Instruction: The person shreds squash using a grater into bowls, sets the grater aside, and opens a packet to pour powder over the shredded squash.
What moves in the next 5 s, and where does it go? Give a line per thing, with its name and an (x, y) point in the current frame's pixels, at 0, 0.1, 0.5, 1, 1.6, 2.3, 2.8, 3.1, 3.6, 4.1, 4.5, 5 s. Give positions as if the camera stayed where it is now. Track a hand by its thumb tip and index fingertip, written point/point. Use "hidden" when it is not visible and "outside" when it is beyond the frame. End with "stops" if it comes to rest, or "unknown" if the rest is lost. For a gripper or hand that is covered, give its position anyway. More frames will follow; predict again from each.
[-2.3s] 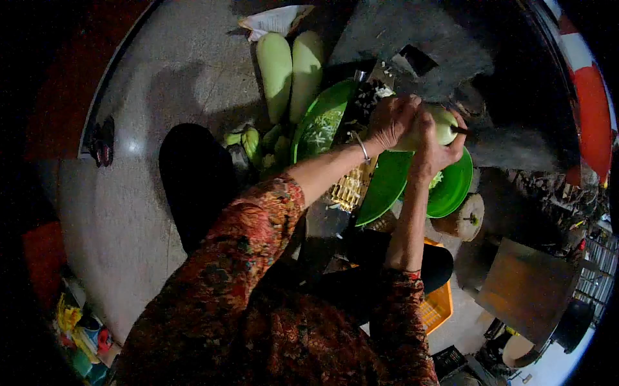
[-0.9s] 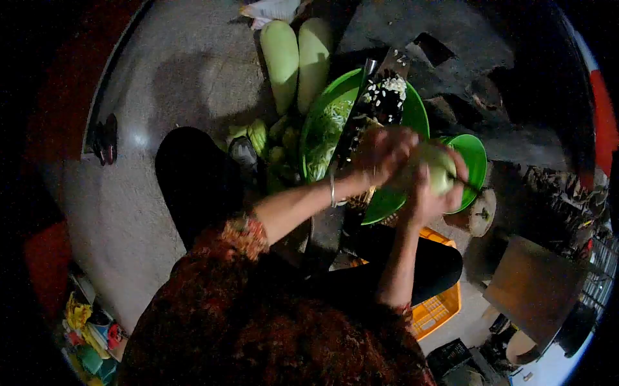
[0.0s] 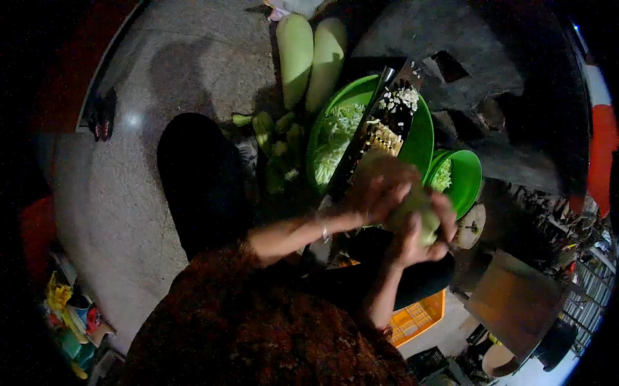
pale green cut squash with stem: (395, 193) (415, 172) (415, 206) (425, 135) (389, 213) (401, 228) (434, 144) (392, 217) (427, 136) (379, 211) (431, 151) (382, 219)
left hand: (407, 184)/(411, 178) (421, 153)/(419, 151) (425, 189)/(432, 169) (429, 128)/(427, 119) (401, 230)/(412, 211) (419, 245)/(434, 219) (446, 126)/(450, 125) (407, 218)/(413, 209) (437, 120)/(435, 123) (389, 229)/(404, 218) (440, 130)/(438, 124) (401, 236)/(408, 227)
right hand: (411, 211)/(434, 200) (432, 166)/(452, 159) (423, 217)/(452, 200) (438, 122)/(452, 120) (389, 258)/(415, 221) (408, 256)/(427, 242) (447, 128)/(462, 122) (403, 249)/(429, 228) (459, 123)/(451, 123) (400, 254)/(391, 237) (461, 135)/(456, 136) (405, 259)/(400, 240)

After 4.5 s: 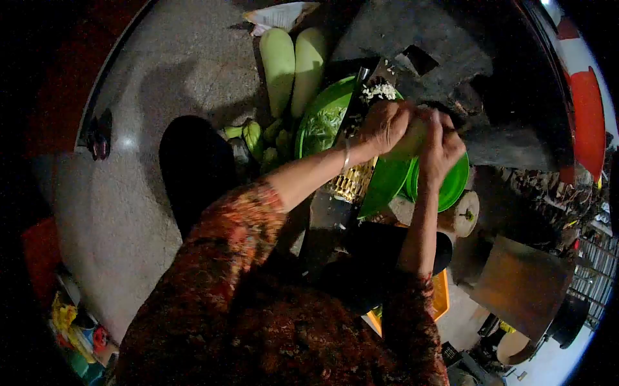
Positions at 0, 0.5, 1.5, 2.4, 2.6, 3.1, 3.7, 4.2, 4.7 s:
pale green cut squash with stem: (406, 135) (366, 200) (386, 147) (396, 143) (415, 136) (376, 172) (370, 206) (401, 121) (372, 187)
left hand: (412, 115)/(410, 111) (386, 213)/(392, 205) (400, 131)/(401, 134) (402, 122)/(405, 123) (423, 106)/(423, 105) (388, 164)/(392, 162) (386, 215)/(393, 201) (416, 103)/(414, 107) (386, 197)/(394, 194)
right hand: (431, 115)/(427, 119) (392, 232)/(386, 218) (415, 142)/(406, 137) (423, 131)/(414, 128) (443, 117)/(435, 119) (403, 175)/(395, 170) (401, 224)/(396, 212) (432, 106)/(423, 112) (396, 207)/(389, 199)

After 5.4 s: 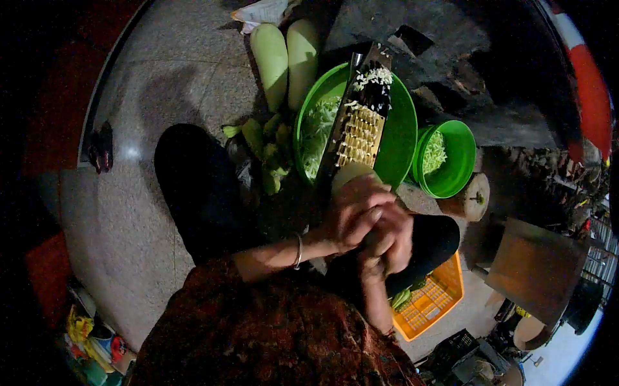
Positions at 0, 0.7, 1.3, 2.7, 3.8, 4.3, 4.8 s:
pale green cut squash with stem: (365, 203) (392, 169) (369, 170) (405, 162) (384, 156) (385, 190) (407, 100)
long wooden grater with metal teeth: (356, 147) (356, 147) (356, 147) (356, 147) (349, 172) (357, 151) (357, 151)
left hand: (379, 215)/(390, 200) (398, 209)/(403, 121) (374, 213)/(388, 153) (416, 201)/(410, 144) (332, 244)/(340, 250) (393, 180)/(412, 160) (411, 61)/(421, 72)
right hand: (385, 229)/(380, 217) (409, 160)/(404, 154) (389, 61)/(394, 56) (428, 134)/(432, 122) (403, 139)/(413, 124) (386, 194)/(405, 180) (405, 83)/(419, 78)

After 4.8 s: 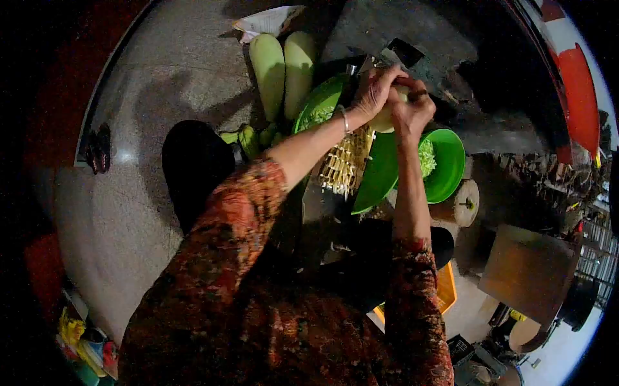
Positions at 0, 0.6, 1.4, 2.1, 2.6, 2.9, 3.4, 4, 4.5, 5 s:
pale green cut squash with stem: (392, 106) (378, 108) (374, 111) (368, 130) (351, 180) (368, 125) (346, 180) (374, 149) (370, 117) (362, 178)
left hand: (396, 68)/(406, 79) (382, 86)/(393, 88) (385, 84)/(392, 93) (386, 110)/(387, 111) (375, 189)/(381, 177) (380, 101)/(386, 109) (369, 194)/(377, 183) (392, 123)/(403, 117) (380, 95)/(386, 101) (276, 151)/(289, 140)
right hand: (390, 90)/(403, 85) (378, 99)/(388, 95) (398, 89)/(389, 90) (387, 114)/(382, 118) (368, 196)/(368, 188) (391, 111)/(383, 115) (367, 200)/(366, 188) (405, 136)/(395, 142) (386, 101)/(381, 99) (385, 172)/(380, 165)

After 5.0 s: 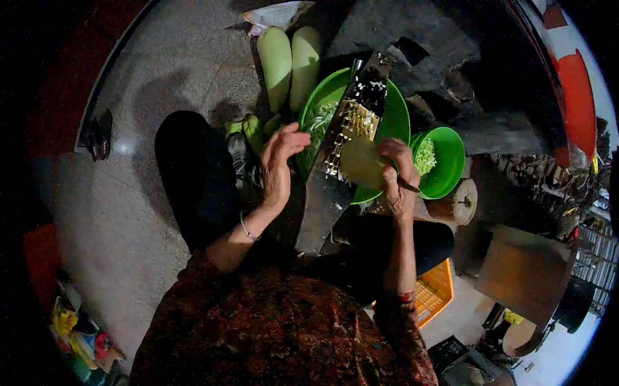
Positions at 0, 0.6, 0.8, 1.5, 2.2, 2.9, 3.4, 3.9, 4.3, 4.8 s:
pale green cut squash with stem: (368, 164) (357, 171) (368, 130) (365, 140) (363, 163) (369, 135) (357, 177) (366, 119) (356, 153) (375, 115)
left hand: (284, 135)/(296, 127) (376, 187)/(391, 175) (388, 111)/(393, 122) (386, 125)/(386, 135) (328, 211)/(337, 229) (332, 221)/(339, 228) (332, 221)/(339, 222) (333, 217)/(335, 229) (329, 215)/(338, 224) (333, 220)/(339, 229)
right hand: (390, 158)/(385, 153) (372, 175)/(380, 169) (380, 118)/(380, 116) (373, 137)/(379, 129) (372, 169)/(381, 156) (387, 124)/(385, 125) (373, 168)/(372, 166) (376, 97)/(375, 105) (373, 148)/(372, 142) (392, 97)/(390, 102)

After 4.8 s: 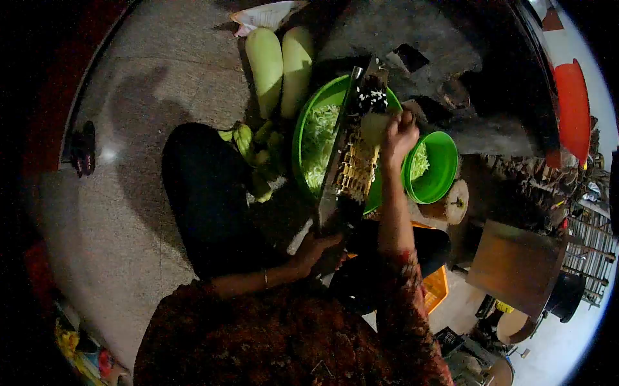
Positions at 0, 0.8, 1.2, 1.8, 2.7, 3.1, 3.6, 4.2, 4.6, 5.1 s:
pale green cut squash with stem: (379, 130) (378, 113) (362, 163) (370, 173) (379, 128) (370, 148) (358, 192) (368, 169) (365, 202) (377, 142)
right hand: (397, 113)/(394, 117) (389, 89)/(391, 94) (378, 151)/(380, 140) (382, 175)/(385, 158) (395, 119)/(396, 100) (377, 132)/(389, 111) (370, 189)/(370, 168) (379, 164)/(383, 144) (380, 199)/(386, 174) (387, 134)/(393, 106)

